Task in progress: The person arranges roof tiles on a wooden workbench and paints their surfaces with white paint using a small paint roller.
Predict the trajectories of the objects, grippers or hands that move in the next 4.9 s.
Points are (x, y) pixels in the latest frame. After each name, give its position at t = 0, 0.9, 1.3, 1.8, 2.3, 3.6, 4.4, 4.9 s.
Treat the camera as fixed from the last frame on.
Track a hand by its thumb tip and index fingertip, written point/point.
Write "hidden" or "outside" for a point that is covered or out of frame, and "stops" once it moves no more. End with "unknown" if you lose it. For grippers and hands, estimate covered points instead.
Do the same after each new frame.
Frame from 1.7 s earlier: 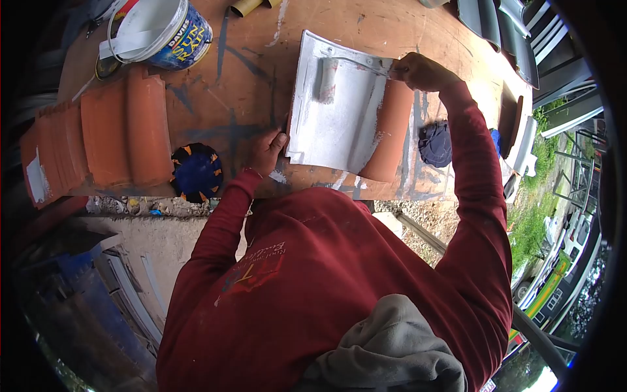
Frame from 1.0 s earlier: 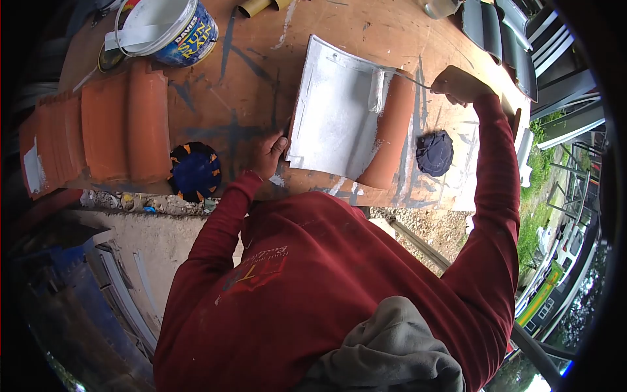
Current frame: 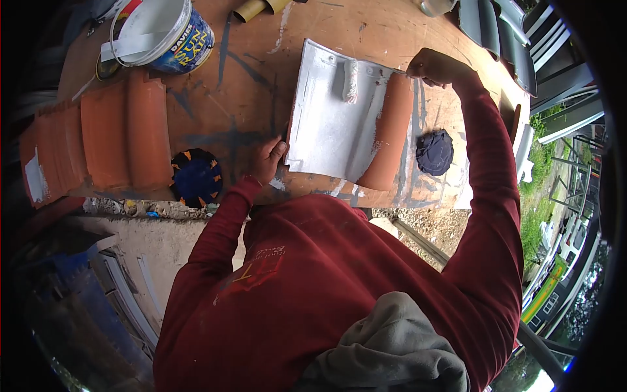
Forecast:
small paint roller with black handle: (382, 69) (350, 55) (368, 53) (414, 54) (391, 120) (397, 172) (387, 181) (397, 135)
right hand: (411, 71)/(418, 79) (387, 65)/(389, 71) (398, 61)/(399, 66) (446, 80)/(443, 74) (425, 140)/(419, 128) (431, 181)/(426, 172) (369, 205)/(365, 196) (382, 145)/(379, 144)

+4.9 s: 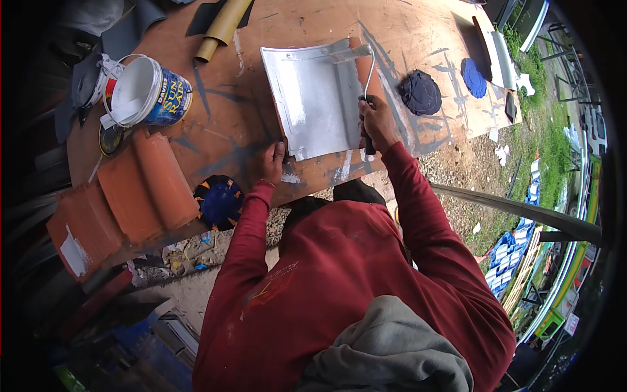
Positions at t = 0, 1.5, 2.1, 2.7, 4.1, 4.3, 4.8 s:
small paint roller with black handle: (367, 86) (395, 165) (377, 74) (401, 191) (411, 176) (403, 161) (416, 168)
right hand: (360, 101)/(357, 102) (395, 195)/(390, 191) (375, 86)/(371, 91) (401, 217)/(392, 214) (416, 204)/(409, 199) (410, 191)/(404, 185) (424, 194)/(412, 195)

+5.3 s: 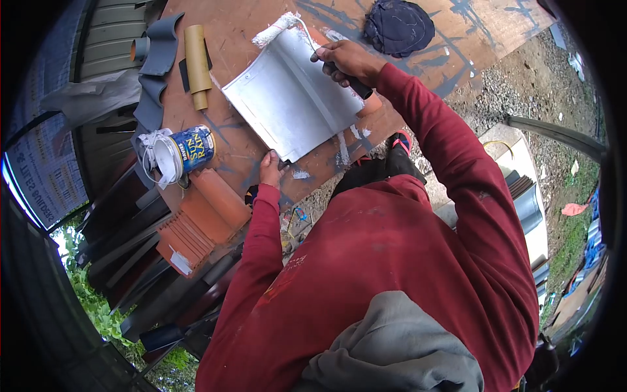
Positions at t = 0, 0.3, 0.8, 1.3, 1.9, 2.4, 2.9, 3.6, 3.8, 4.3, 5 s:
small paint roller with black handle: (313, 47) (379, 109) (391, 108) (355, 62) (345, 52) (346, 51) (348, 48) (355, 53) (394, 103) (407, 127) (366, 75)
right hand: (323, 56)/(319, 67) (394, 134)/(388, 142) (406, 133)/(403, 145) (370, 78)/(374, 91) (363, 65)/(363, 77) (360, 58)/(357, 71) (364, 56)/(361, 69) (371, 58)/(365, 72) (412, 115)/(408, 129) (425, 146)/(416, 157) (381, 90)/(376, 99)

